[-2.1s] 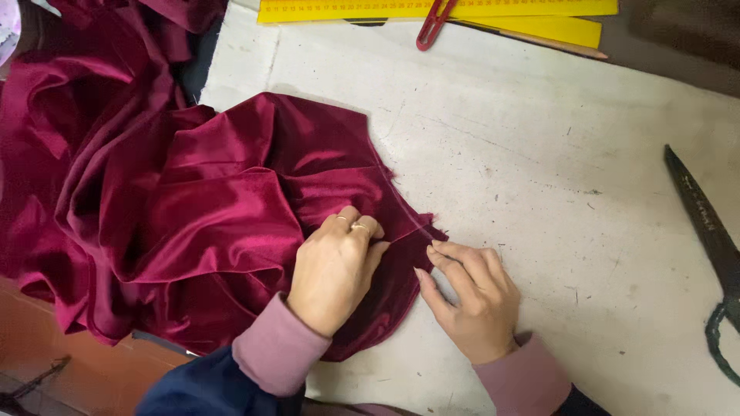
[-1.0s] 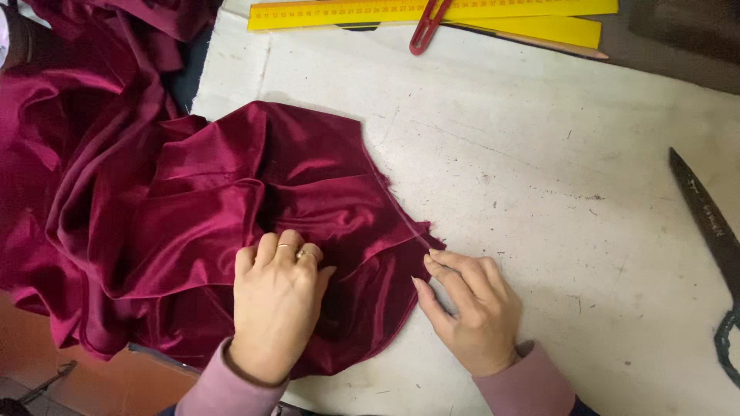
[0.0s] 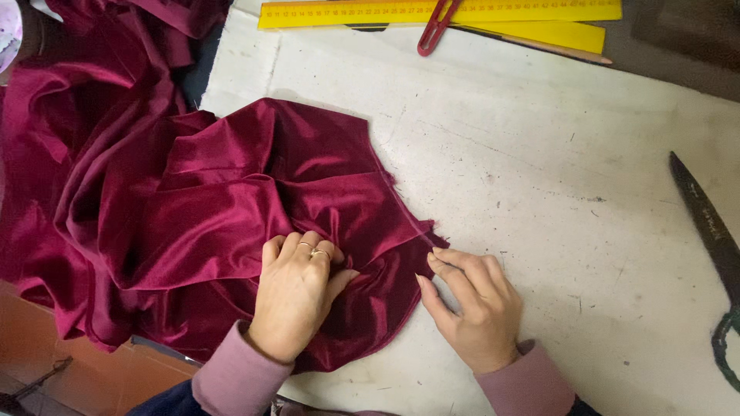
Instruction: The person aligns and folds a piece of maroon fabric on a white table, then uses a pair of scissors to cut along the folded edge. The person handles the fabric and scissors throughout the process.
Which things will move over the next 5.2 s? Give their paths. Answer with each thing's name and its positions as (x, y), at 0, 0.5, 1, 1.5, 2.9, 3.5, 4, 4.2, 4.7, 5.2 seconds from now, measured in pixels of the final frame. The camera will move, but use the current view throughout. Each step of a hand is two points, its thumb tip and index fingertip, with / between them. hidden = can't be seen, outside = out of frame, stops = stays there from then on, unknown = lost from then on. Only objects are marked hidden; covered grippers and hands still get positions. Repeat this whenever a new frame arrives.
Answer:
maroon velvet fabric: (208, 211) (209, 211) (210, 209) (211, 207) (215, 206) (220, 205) (224, 201) stops
left hand: (358, 274)/(335, 263) (339, 248)/(342, 242) (387, 279)/(397, 258) (400, 276)/(409, 238) (423, 296)/(434, 265) (422, 287)/(438, 263) (425, 292)/(437, 263) (424, 289)/(438, 263) (422, 289)/(438, 264) (423, 286)/(430, 263)
right hand: (421, 271)/(428, 261) (421, 268)/(429, 260) (425, 268)/(431, 259) (427, 267)/(431, 257) (460, 271)/(449, 263) (465, 271)/(447, 262) (461, 270)/(446, 259) (464, 269)/(449, 262) (464, 270)/(448, 256) (440, 267)/(431, 251)

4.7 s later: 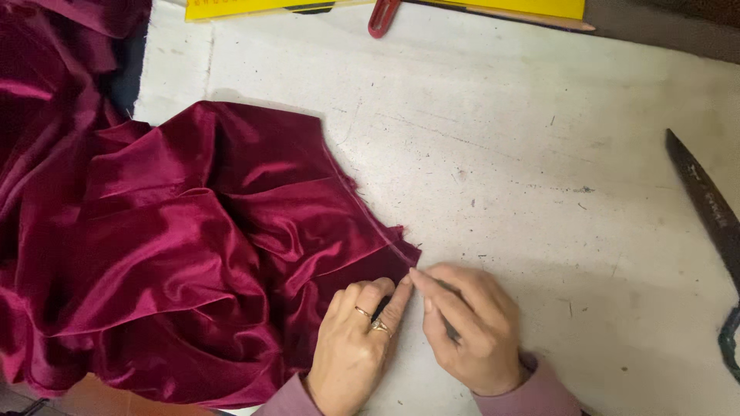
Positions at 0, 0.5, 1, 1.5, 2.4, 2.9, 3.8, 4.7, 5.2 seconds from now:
maroon velvet fabric: (148, 231) (147, 232) (148, 231) (148, 230) (136, 237) (133, 238) (138, 236) stops
left hand: (393, 305)/(408, 277) (391, 306)/(396, 280) (350, 280)/(362, 250) (350, 285)/(362, 250) (263, 263)/(275, 246) (303, 230)/(279, 233) (246, 125)/(267, 102) (343, 258)/(336, 199) (309, 285)/(295, 258)
right hand: (433, 288)/(415, 273) (407, 285)/(396, 267) (389, 278)/(395, 269) (389, 278)/(381, 245) stops

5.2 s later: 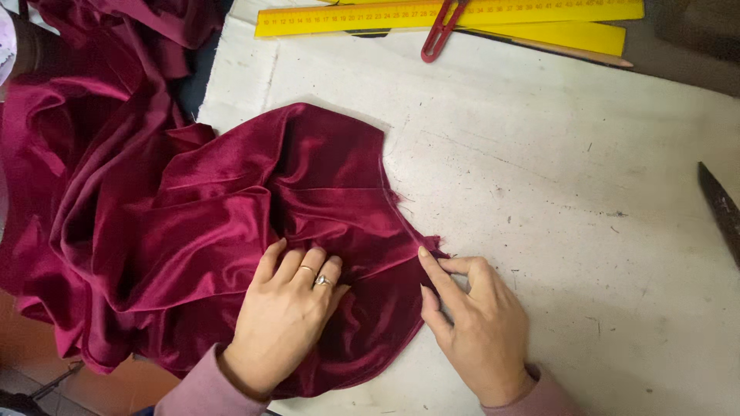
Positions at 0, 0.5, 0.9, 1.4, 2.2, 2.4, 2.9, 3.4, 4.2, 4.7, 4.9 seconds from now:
left hand: (348, 285)/(337, 259) (391, 265)/(405, 231) (387, 259)/(396, 236) (391, 266)/(402, 235) (413, 297)/(423, 261) (412, 294)/(422, 257) (414, 299)/(423, 258) (421, 301)/(431, 268) (423, 300)/(439, 274) (423, 303)/(443, 275) (423, 310)/(444, 275)
right hand: (429, 286)/(420, 251) (427, 290)/(421, 251) (426, 288)/(420, 250) (429, 286)/(420, 254) (430, 287)/(438, 253) (430, 288)/(449, 255) (431, 289)/(433, 272) (439, 287)/(434, 276) (473, 290)/(444, 272) (501, 294)/(475, 285) (496, 296)/(469, 291)

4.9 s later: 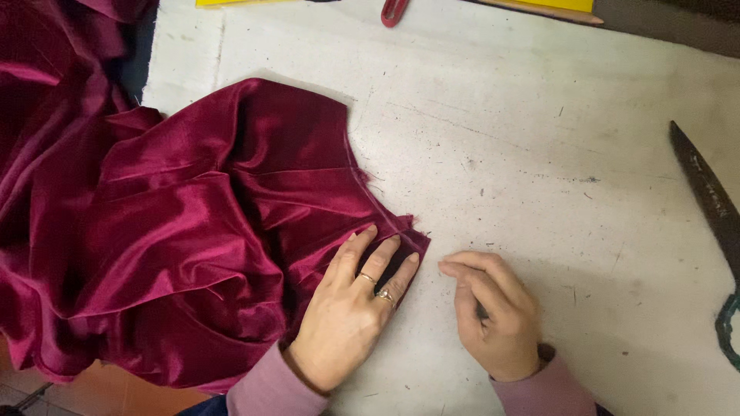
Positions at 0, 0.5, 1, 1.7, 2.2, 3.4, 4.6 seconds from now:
left hand: (398, 293)/(417, 255) (400, 280)/(416, 254) (401, 283)/(418, 254) (405, 287)/(422, 257) (401, 287)/(420, 256) (397, 293)/(419, 262) (367, 245)/(381, 220)
right hand: (471, 273)/(443, 270) (466, 273)/(434, 264) (461, 274)/(429, 259) (453, 269)/(423, 250) (452, 272)/(421, 250) (444, 272)/(412, 257) (449, 273)/(410, 259)

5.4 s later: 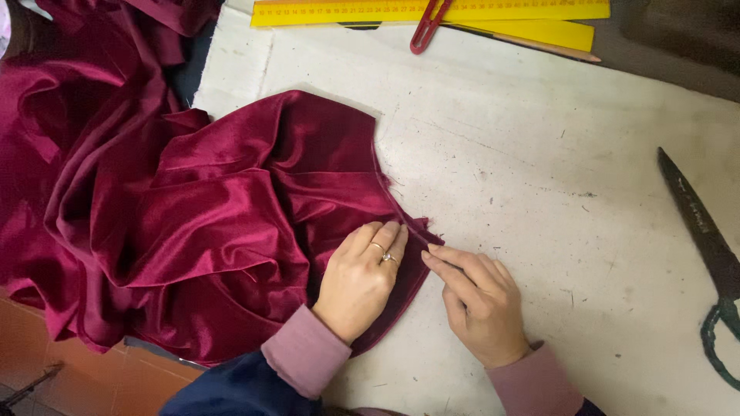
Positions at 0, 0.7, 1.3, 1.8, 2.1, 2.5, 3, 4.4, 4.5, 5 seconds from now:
left hand: (398, 251)/(405, 228) (408, 272)/(408, 237) (338, 360)/(349, 336) (338, 358)/(357, 325) (345, 351)/(363, 318) (366, 342)/(382, 304) (321, 226)/(317, 229) (364, 223)/(377, 206) (364, 226)/(377, 206) (368, 230)/(381, 203)

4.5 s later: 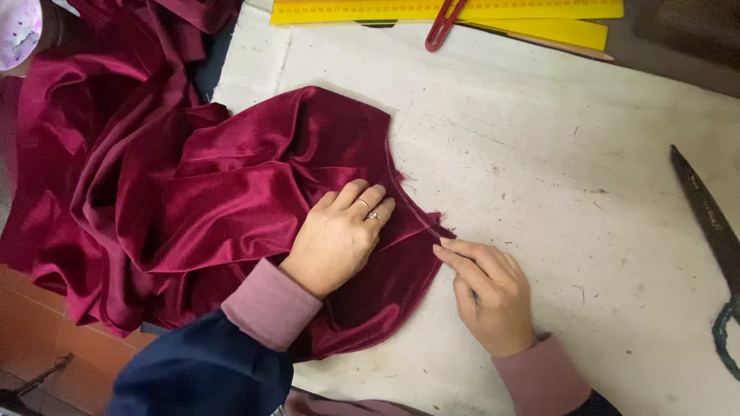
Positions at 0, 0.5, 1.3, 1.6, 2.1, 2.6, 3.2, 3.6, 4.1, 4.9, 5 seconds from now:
left hand: (378, 220)/(391, 201) (382, 224)/(395, 198) (381, 228)/(394, 201) (381, 228)/(396, 201) (385, 233)/(398, 203) (401, 253)/(413, 230) (405, 253)/(419, 225) (409, 265)/(422, 226) (411, 274)/(424, 230) (418, 271)/(427, 227) (415, 268)/(426, 225)

